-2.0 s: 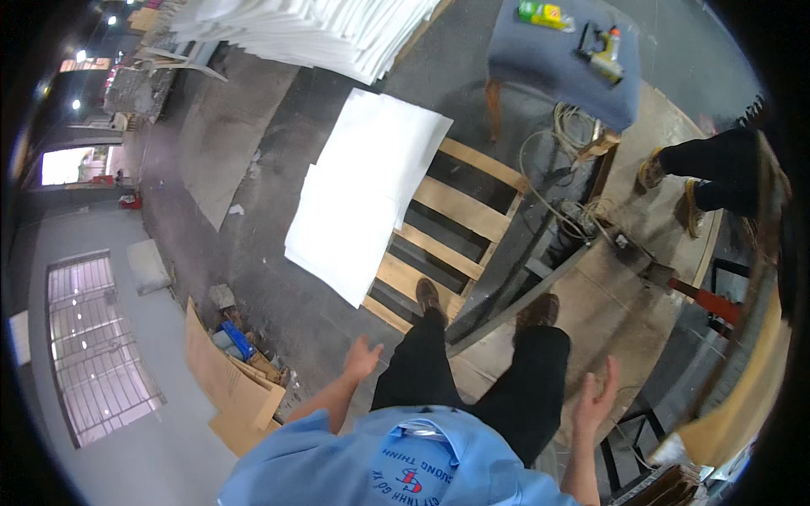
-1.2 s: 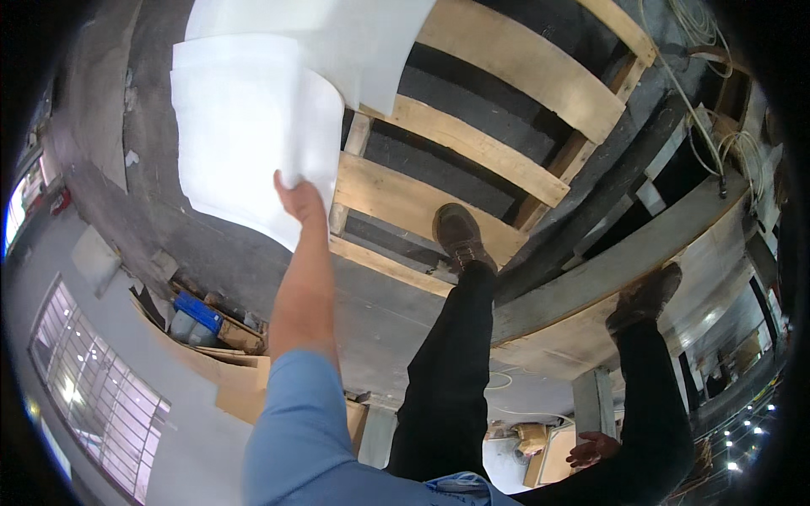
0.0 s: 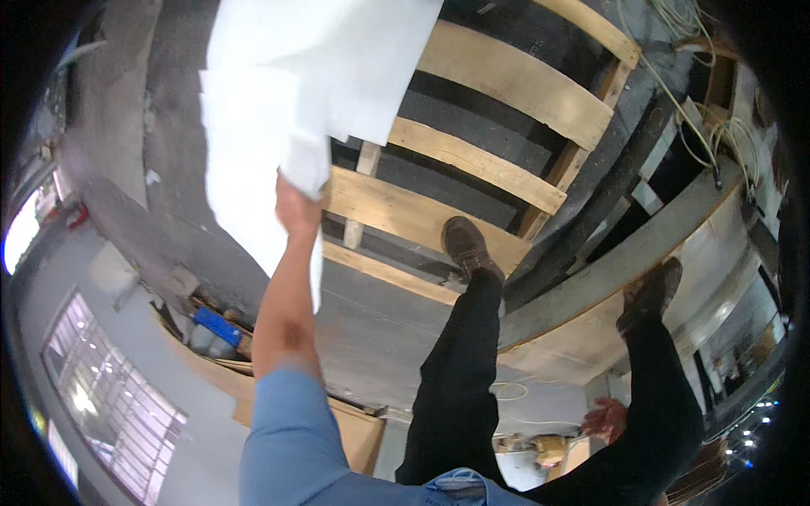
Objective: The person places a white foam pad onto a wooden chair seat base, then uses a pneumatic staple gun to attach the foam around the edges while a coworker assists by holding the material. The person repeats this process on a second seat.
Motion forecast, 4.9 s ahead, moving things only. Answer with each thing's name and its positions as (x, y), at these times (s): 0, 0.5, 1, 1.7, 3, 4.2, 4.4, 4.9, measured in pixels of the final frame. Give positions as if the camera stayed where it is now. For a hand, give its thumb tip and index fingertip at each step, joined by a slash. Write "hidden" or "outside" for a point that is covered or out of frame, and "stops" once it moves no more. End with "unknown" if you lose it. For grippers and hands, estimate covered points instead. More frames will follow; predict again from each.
plywood seat base with white foam padding: (263, 175) (181, 273) (387, 480) hidden hidden hidden hidden hidden
left hand: (318, 188)/(278, 163) (119, 393)/(104, 353) unknown
right hand: (593, 398)/(578, 418) (584, 400)/(577, 387) unknown

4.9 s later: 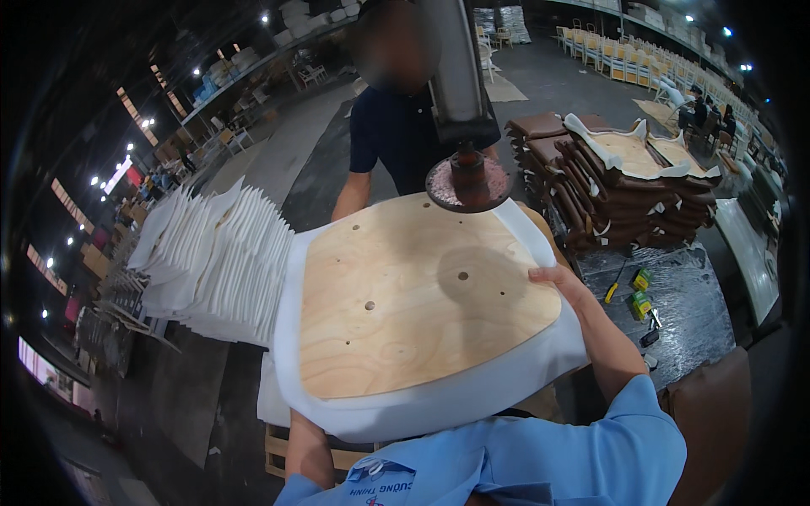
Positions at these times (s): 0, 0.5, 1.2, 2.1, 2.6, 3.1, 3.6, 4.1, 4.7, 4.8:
plywood seat base with white foam padding: (424, 299) (468, 282) (484, 292) (484, 295) (488, 291) (485, 294) (485, 287) (485, 299) stops
brown leather seat cover with tan backing: (462, 304) (462, 304) (462, 304) (503, 286) (504, 298) (492, 302) hidden hidden (508, 282) (509, 283)
left hand: (294, 346)/(320, 344) (317, 337)/(348, 330) (407, 360)/(421, 356) (429, 372)/(411, 347) (437, 363)/(406, 333) (473, 362)/(475, 353) (472, 375)/(472, 351) (366, 376)/(367, 373) (381, 380)/(384, 379) (381, 381)/(384, 379)
right hand: (530, 275)/(514, 262) (597, 298)/(577, 295) (588, 298)/(582, 298) (571, 303)/(576, 304) (571, 298)/(579, 294) (570, 299)/(579, 290) (574, 304)/(585, 296) (590, 302)/(587, 303) (583, 326)/(582, 327) (582, 327)/(582, 328)

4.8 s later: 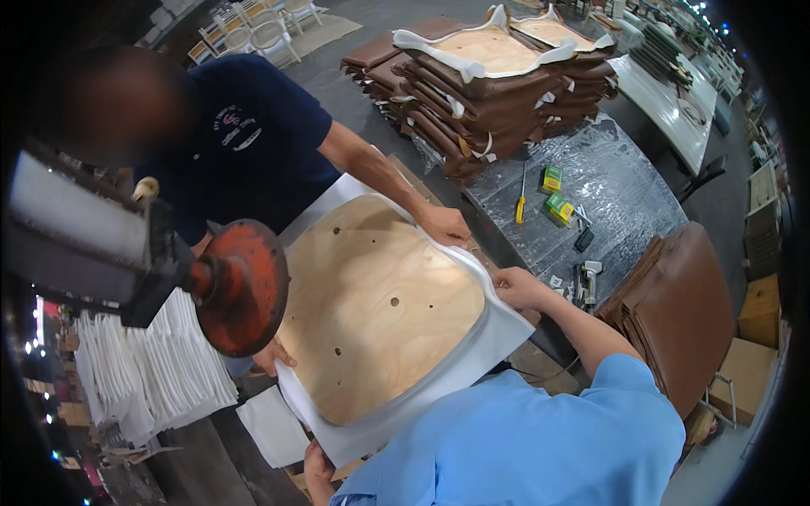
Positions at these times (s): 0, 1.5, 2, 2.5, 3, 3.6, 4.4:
plywood seat base with white foam padding: (373, 312) (375, 296) (371, 300) (368, 299) (382, 278) (375, 290) (376, 294)
brown leather seat cover with tan backing: (376, 315) (378, 299) (377, 297) (376, 296) (375, 295) (368, 302) hidden
left hand: (322, 427)/(324, 422) (484, 317)/(493, 284) (478, 319)/(487, 291) (295, 389)/(296, 384) (331, 393)/(333, 387) (326, 384)/(330, 391) (307, 382)/(316, 385)
right hand: (495, 290)/(495, 288) (479, 255)/(481, 255) (480, 251)/(485, 252) (489, 243)/(491, 245) (499, 230)/(499, 226) (495, 252)/(495, 248) (495, 259)/(495, 257)

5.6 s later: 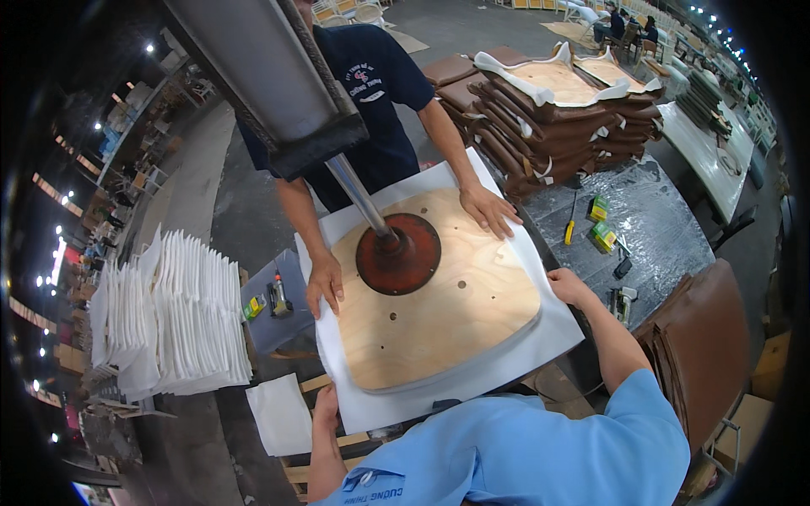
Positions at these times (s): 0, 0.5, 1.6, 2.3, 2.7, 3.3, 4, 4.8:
left hand: (339, 374)/(350, 380) (344, 375)/(355, 375) (313, 367)/(314, 375) (419, 352)/(414, 349) (419, 355)/(413, 350) (429, 350)/(422, 348) (419, 336)/(413, 335) (364, 395)/(369, 396)
right hand: (538, 281)/(539, 286) (536, 279)/(536, 289) (537, 265)/(543, 263) (461, 316)/(462, 299) (463, 318)/(461, 295) (485, 288)/(477, 262) (486, 286)/(485, 272) (434, 405)/(429, 407)

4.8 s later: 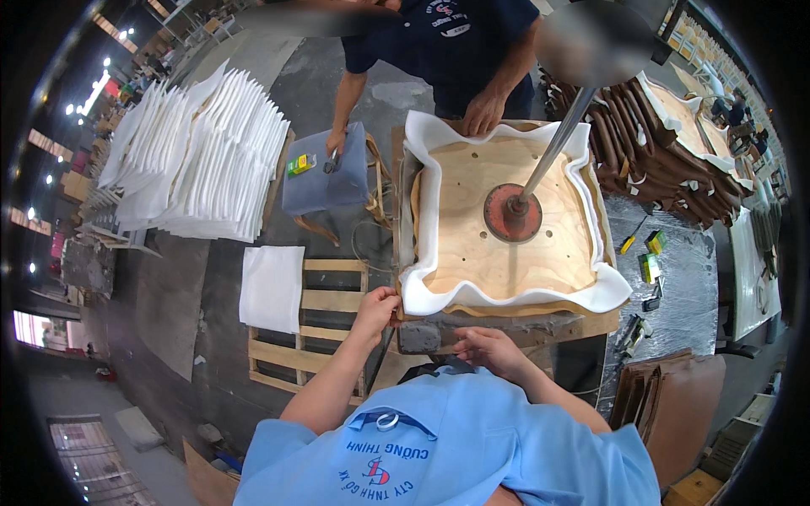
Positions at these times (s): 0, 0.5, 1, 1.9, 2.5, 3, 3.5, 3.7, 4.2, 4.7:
left hand: (399, 292)/(402, 295) (423, 300)/(433, 311) (438, 305)/(451, 316) (438, 286)/(444, 313) (438, 297)/(449, 321) (449, 300)/(472, 323) (459, 301)/(467, 333) (460, 300)/(464, 334) (478, 309)/(489, 335) (528, 301)/(549, 317)
right hand: (469, 331)/(458, 332) (458, 297)/(430, 313) (478, 300)/(458, 315) (460, 306)/(464, 320) (504, 313)/(479, 330) (498, 303)/(476, 327) (495, 306)/(488, 331) (496, 306)/(487, 332) (572, 314)/(558, 319) (568, 291)/(561, 315)

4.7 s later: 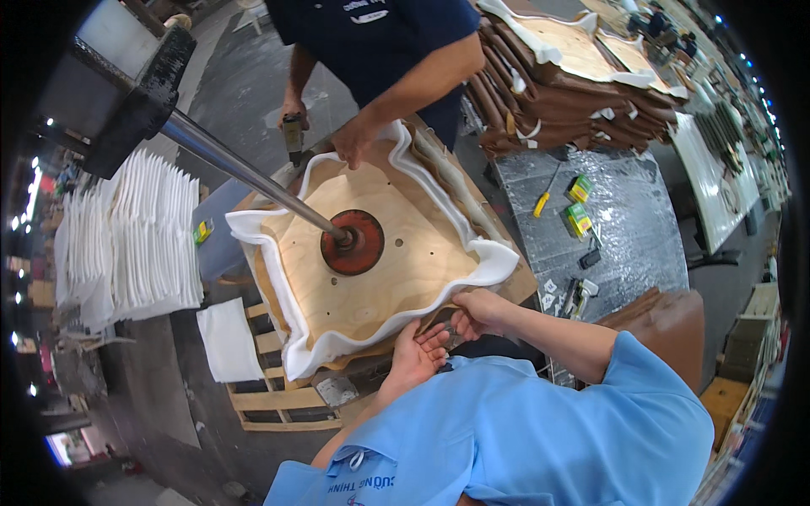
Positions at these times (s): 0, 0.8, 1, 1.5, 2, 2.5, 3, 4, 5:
left hand: (411, 318)/(441, 327) (419, 314)/(447, 333) (388, 344)/(416, 353) (344, 355)/(364, 355) (336, 340)/(360, 360) (332, 345)/(355, 370) (350, 343)/(371, 345) (355, 342)/(374, 362) (341, 347)/(359, 366)
right hand: (453, 295)/(451, 323) (461, 294)/(474, 318) (463, 295)/(467, 317) (379, 334)/(371, 365) (367, 337)/(370, 362) (367, 344)/(378, 370) (437, 292)/(426, 315) (425, 306)/(427, 330) (456, 274)/(450, 299)

